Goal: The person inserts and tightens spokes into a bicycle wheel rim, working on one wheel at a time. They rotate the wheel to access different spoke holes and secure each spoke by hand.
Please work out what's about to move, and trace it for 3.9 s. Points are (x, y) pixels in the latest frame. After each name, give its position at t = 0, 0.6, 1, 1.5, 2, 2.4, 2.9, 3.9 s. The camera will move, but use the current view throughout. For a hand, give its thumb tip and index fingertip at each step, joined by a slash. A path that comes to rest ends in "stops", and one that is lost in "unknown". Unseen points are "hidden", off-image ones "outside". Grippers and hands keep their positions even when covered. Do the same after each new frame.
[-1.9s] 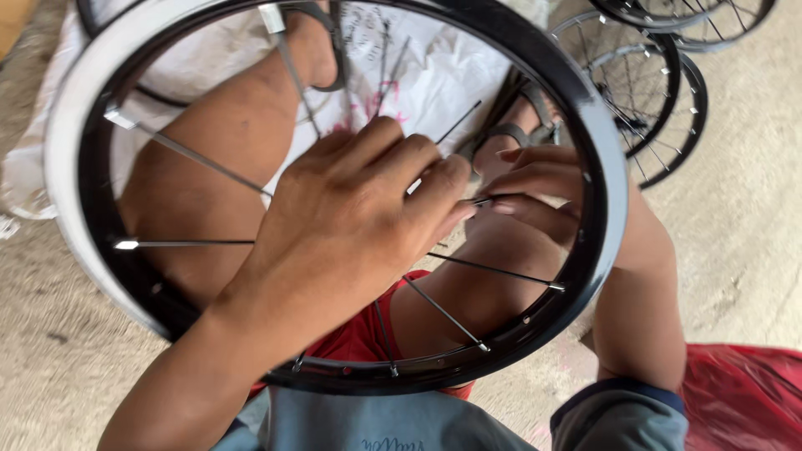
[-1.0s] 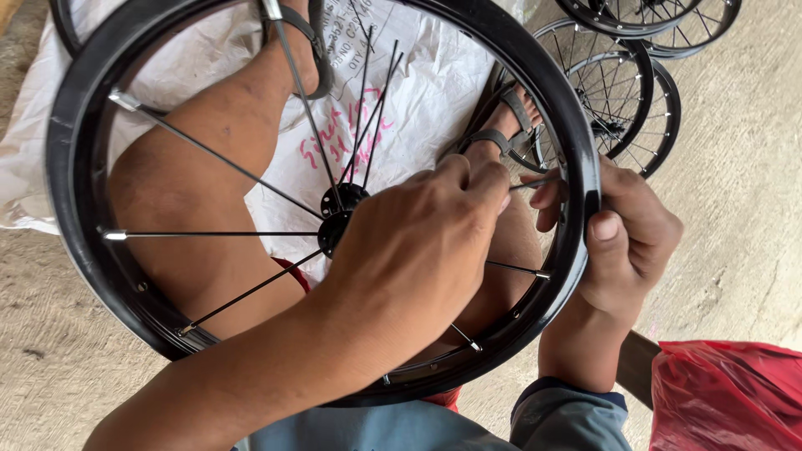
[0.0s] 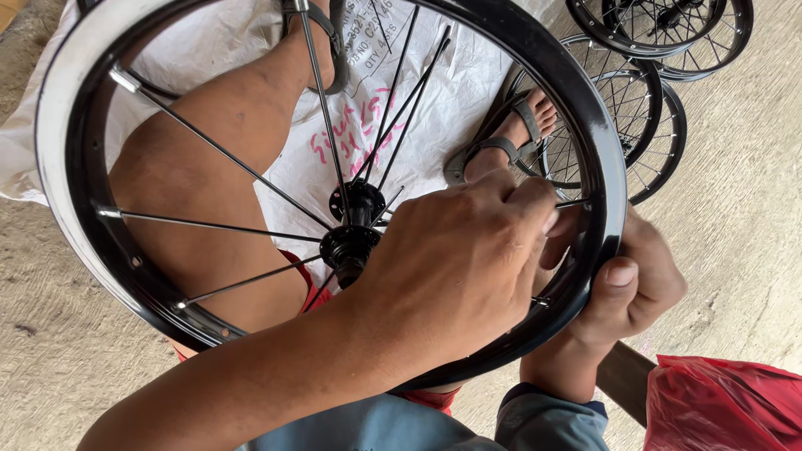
black spoked bicycle wheel: (338, 200) (261, 265) (222, 295) (236, 308) (284, 276) (340, 245) (335, 232) (337, 231)
small silver spoke nipple: hidden hidden hidden (422, 43) (564, 290) (573, 288) (584, 285) (587, 291)
left hand: (532, 238)/(523, 221) (490, 293)/(462, 275) (410, 34)/(381, 37) (370, 48)/(354, 41) (492, 328)/(501, 297) (570, 314)/(554, 295) (576, 303)/(559, 279) (580, 309)/(571, 269)
right hand: (624, 273)/(593, 214) (501, 333)/(506, 293) (413, 31)/(417, 29) (405, 21)/(407, 14) (562, 300)/(581, 287) (583, 302)/(619, 304) (589, 291)/(619, 284) (598, 301)/(619, 287)

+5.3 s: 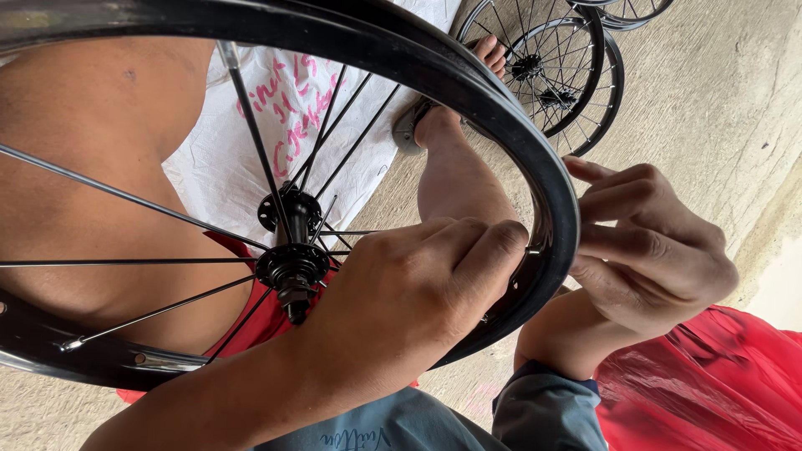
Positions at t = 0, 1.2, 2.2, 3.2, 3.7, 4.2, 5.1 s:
small silver spoke nipple: (534, 251) (546, 261) (549, 256) hidden hidden hidden (521, 252)
left hand: (505, 272)/(508, 240) (515, 287)/(512, 256) (513, 287)/(512, 254) (512, 271)/(522, 235) (504, 274)/(497, 234) (492, 286)/(504, 248) (509, 269)/(504, 224)
right hand: (550, 262)/(567, 232) (556, 275)/(582, 238) (560, 264)/(582, 224) (565, 290)/(576, 213) (562, 288)/(549, 219) (562, 297)/(548, 225) (566, 288)/(547, 219)

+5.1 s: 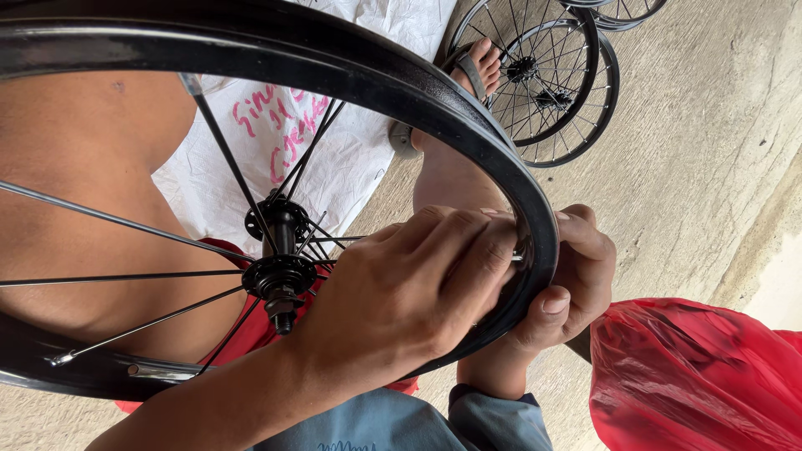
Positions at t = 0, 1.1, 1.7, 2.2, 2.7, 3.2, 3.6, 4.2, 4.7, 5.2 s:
black spoked bicycle wheel: (269, 219) (268, 224) (331, 203) (302, 185) (286, 184) (292, 171) (289, 182) (309, 176) stops
small silver spoke nipple: (516, 257) hidden hidden (510, 202) (486, 185) (486, 177) (480, 176) (505, 178) (511, 196) (515, 193)
left hand: (505, 274)/(500, 228) (501, 283)/(507, 240) (531, 259)/(526, 223) (420, 201)/(439, 121) (337, 171)/(345, 160) (348, 153)/(357, 136) (384, 154)/(367, 152) (446, 86)/(440, 127) (462, 104)/(445, 142) (469, 98)/(459, 143)
right hand: (563, 292)/(544, 222) (565, 301)/(542, 227) (587, 273)/(570, 202) (553, 250)/(537, 189) (525, 220)/(503, 184) (522, 211)/(499, 176) (515, 196)/(491, 162) (539, 203)/(516, 162) (542, 229)/(522, 180) (551, 226)/(521, 178)

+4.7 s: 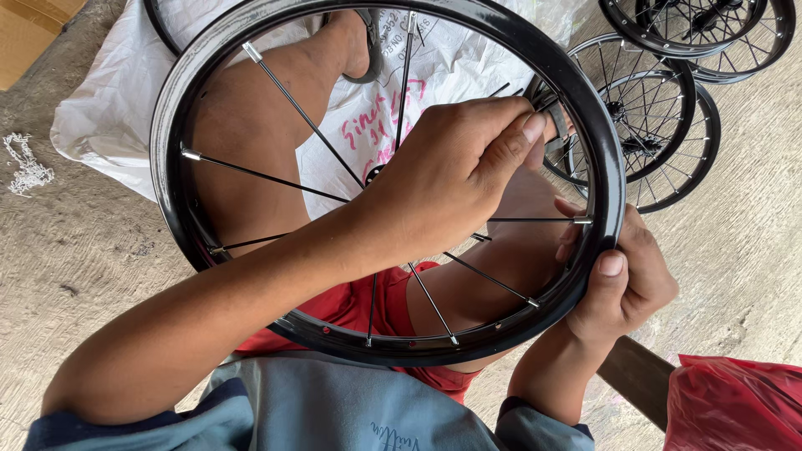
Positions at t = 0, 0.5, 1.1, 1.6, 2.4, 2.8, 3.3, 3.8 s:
black spoked bicycle wheel: (388, 182) (391, 183) (390, 186) (362, 221) (304, 249) (300, 224) (380, 203) (402, 194)
small silver spoke nipple: (583, 220) (588, 220) (585, 215) (552, 249) hidden hidden (605, 257) (626, 236)
small silver spoke nipple: hidden hidden hidden hidden hidden (485, 39) (560, 66) (669, 104)
left hand: (540, 122)/(521, 162) (548, 118)/(534, 164) (538, 116)/(528, 159) (460, 185)/(472, 188) outside (464, 68)/(463, 61) (562, 194)/(567, 167) (598, 144)/(598, 133)
right hand: (616, 262)/(597, 213) (626, 260)/(597, 213) (630, 252)/(605, 202) (642, 263)/(579, 226) (426, 25)/(422, 12) (485, 44)/(488, 37) (606, 156)/(628, 130) (646, 100)/(699, 100)

